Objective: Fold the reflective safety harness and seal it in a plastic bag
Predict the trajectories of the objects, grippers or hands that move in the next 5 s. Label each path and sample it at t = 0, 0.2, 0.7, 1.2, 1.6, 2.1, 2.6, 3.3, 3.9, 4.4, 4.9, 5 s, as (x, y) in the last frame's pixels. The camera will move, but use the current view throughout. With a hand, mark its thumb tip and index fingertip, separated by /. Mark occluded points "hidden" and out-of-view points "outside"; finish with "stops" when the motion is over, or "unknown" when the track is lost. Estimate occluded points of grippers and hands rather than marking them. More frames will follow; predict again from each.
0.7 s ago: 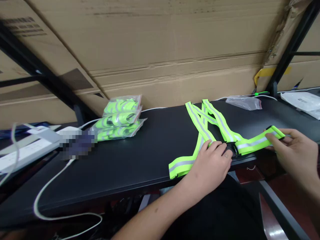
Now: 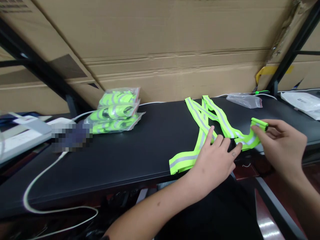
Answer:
neon green reflective harness: (215, 135) (216, 136) (216, 134) (216, 134) (216, 133) (222, 134) (218, 132) (218, 131) (219, 129) stops
left hand: (234, 157)/(242, 143) (238, 159)/(240, 148) (244, 155)/(246, 143) (245, 159)/(250, 142) (242, 161)/(246, 142) (236, 173)/(235, 151) (234, 169)/(232, 149) (238, 162)/(234, 146) (238, 164)/(235, 145) (238, 164)/(236, 145) (211, 159)/(211, 141) (197, 159)/(200, 149)
right hand: (253, 126)/(258, 121) (265, 123)/(271, 120) (269, 126)/(273, 125) (264, 128)/(271, 130) (273, 127)/(265, 125) (293, 115)/(290, 109) (241, 144)/(231, 142) (246, 143)/(235, 136) (252, 136)/(247, 135) (259, 145)/(257, 129) (229, 179)/(228, 144) (227, 182)/(227, 145)

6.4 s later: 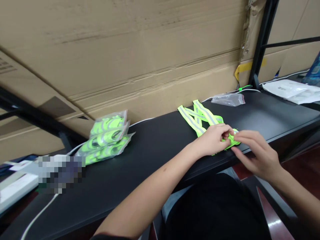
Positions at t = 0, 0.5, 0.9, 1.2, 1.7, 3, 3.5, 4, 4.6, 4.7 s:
neon green reflective harness: (211, 127) (210, 130) (199, 148) (193, 148) (193, 139) (195, 140) (194, 142) (196, 142) (193, 140) (195, 144)
left hand: (229, 140)/(233, 138) (225, 156)/(223, 147) (198, 181)/(205, 173) (192, 179)/(199, 170) (187, 148)/(190, 140) (188, 142)/(185, 151) (200, 168)/(189, 152) (191, 148)/(190, 148) (200, 159)/(190, 143) (199, 165)/(190, 147)
right hand: (235, 149)/(231, 139) (233, 142)/(230, 131) (231, 171)/(218, 163) (226, 167)/(211, 164) (202, 139)/(206, 145) (198, 139)/(207, 141) (208, 161)/(205, 146) (205, 141)/(208, 142) (202, 151)/(201, 141) (207, 165)/(202, 144)

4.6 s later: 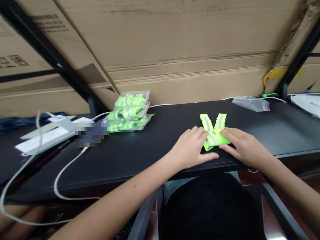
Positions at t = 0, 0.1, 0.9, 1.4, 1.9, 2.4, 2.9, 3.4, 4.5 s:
neon green reflective harness: (214, 134) (216, 138) (219, 135) (226, 152) (223, 144) (219, 143) (210, 130) (211, 131) (239, 124)
clear zip plastic bag: (251, 104) (251, 104) (251, 104) (251, 104) (251, 104) (251, 104) (251, 104) (251, 104) (200, 122)
left hand: (219, 153)/(209, 136) (217, 158)/(209, 140) (211, 126)/(210, 126) (225, 163)/(224, 149) (215, 133)/(212, 132) (213, 151)/(216, 131) (210, 130)/(205, 138) (202, 120)/(203, 118) (214, 142)/(204, 111)
right hand: (222, 146)/(221, 136) (224, 160)/(222, 139) (222, 128)/(224, 131) (227, 160)/(229, 148) (219, 132)/(216, 130) (216, 153)/(214, 136) (214, 127)/(208, 120) (209, 141)/(206, 122) (236, 128)/(235, 117)

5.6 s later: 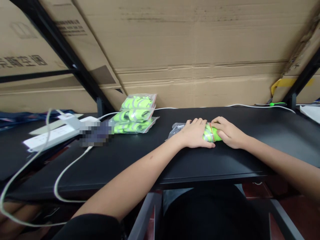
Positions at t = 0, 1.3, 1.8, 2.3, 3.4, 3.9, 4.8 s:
neon green reflective harness: (213, 133) (213, 134) (192, 131) (190, 130) (203, 138) (204, 135) (208, 135)
clear zip plastic bag: (191, 133) (189, 135) (191, 132) (191, 131) (201, 137) (202, 132) (206, 133)
left hand: (215, 146)/(208, 126) (215, 145)/(208, 127) (217, 142)/(209, 127) (214, 141)/(214, 121) (205, 113)/(207, 112) (200, 108)/(203, 107) (204, 110)/(206, 109)
right hand: (216, 131)/(207, 129) (221, 140)/(216, 127) (206, 135)/(208, 133) (211, 135)/(208, 137) (216, 113)/(217, 117) (216, 108)/(218, 112) (215, 108)/(217, 114)

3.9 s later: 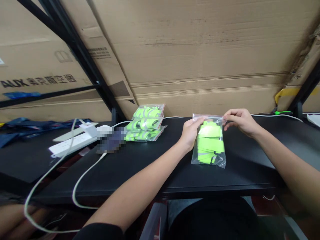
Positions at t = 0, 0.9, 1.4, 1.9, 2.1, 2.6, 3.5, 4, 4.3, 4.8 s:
neon green reflective harness: (210, 143) (215, 144) (217, 146) (220, 153) (220, 153) (222, 155) (214, 151) (203, 128) (231, 128) (290, 125)
clear zip plastic bag: (210, 141) (214, 142) (216, 145) (218, 151) (219, 151) (221, 154) (213, 151) (201, 126) (230, 128) (289, 125)
left hand: (207, 118)/(209, 117) (211, 120)/(212, 119) (211, 121)/(212, 123) (217, 124)/(218, 125) (214, 122)/(214, 126) (217, 125)/(218, 124) (210, 119)/(212, 128) (186, 115)/(189, 118) (200, 122)/(199, 118) (163, 125)/(160, 119)
right hand: (222, 118)/(223, 121) (221, 118)/(223, 123) (219, 122)/(220, 126) (220, 127)/(221, 130) (220, 128)/(223, 130) (217, 128)/(221, 131) (214, 126)/(226, 132) (214, 127)/(218, 117) (226, 129)/(223, 123) (261, 114)/(270, 119)

